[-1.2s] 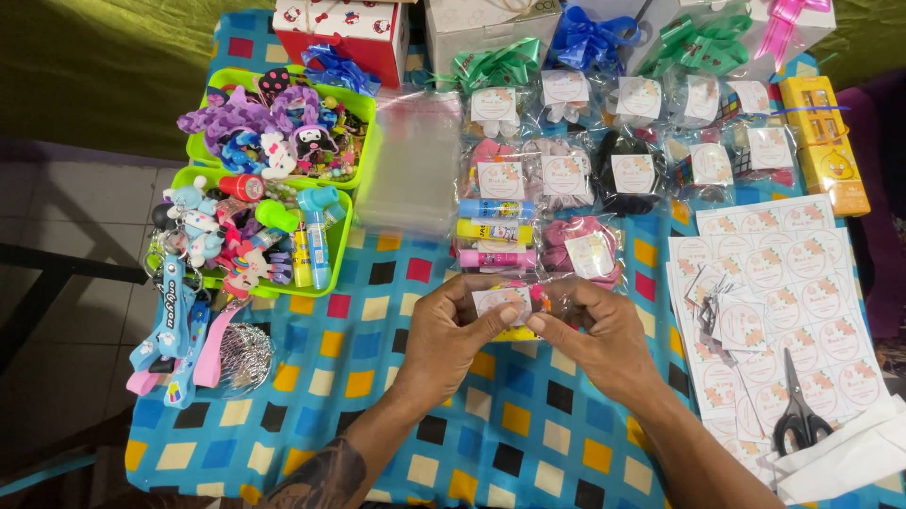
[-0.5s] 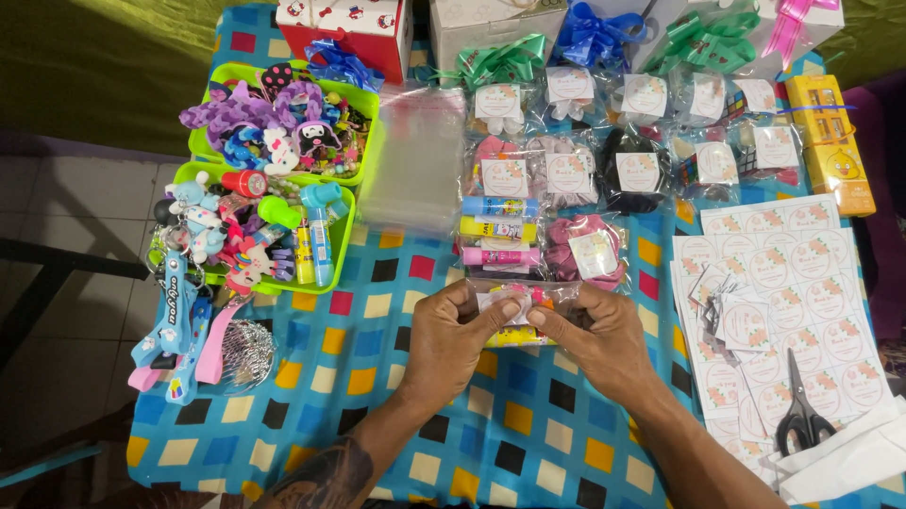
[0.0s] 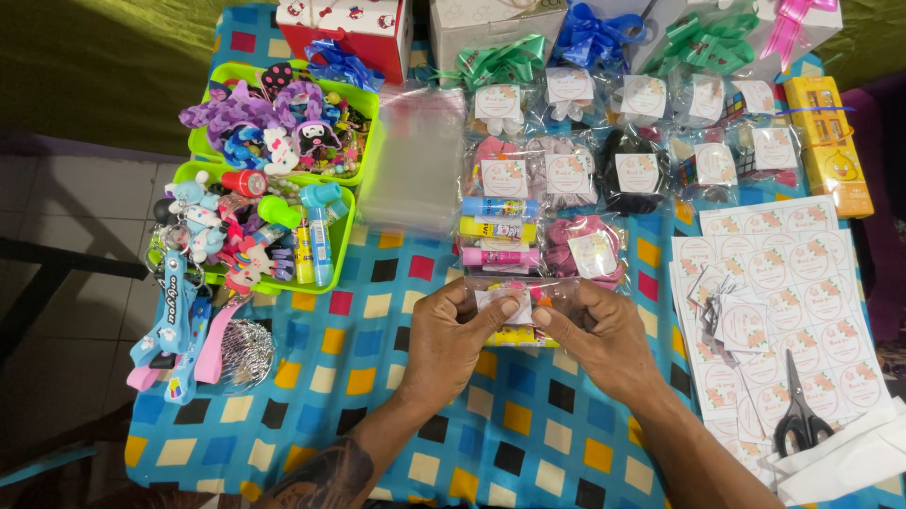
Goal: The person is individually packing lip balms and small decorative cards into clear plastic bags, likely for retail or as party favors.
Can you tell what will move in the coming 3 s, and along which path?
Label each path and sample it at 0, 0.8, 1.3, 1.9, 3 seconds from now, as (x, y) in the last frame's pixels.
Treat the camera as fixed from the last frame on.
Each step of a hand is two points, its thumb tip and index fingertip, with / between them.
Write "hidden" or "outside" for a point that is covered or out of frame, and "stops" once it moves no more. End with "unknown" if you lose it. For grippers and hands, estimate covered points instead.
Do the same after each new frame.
clear bag with yellow lip balm and card: (520, 312) (517, 160) (502, 165) (492, 168) hidden
left hand: (524, 297)/(513, 297) (534, 317)/(506, 251) (534, 318)/(512, 253) (532, 316)/(511, 252) (527, 320)/(525, 300)
right hand: (540, 311)/(537, 303) (546, 152)/(552, 163) (527, 164)/(563, 126) (485, 202)/(489, 164) (416, 188)/(427, 204)

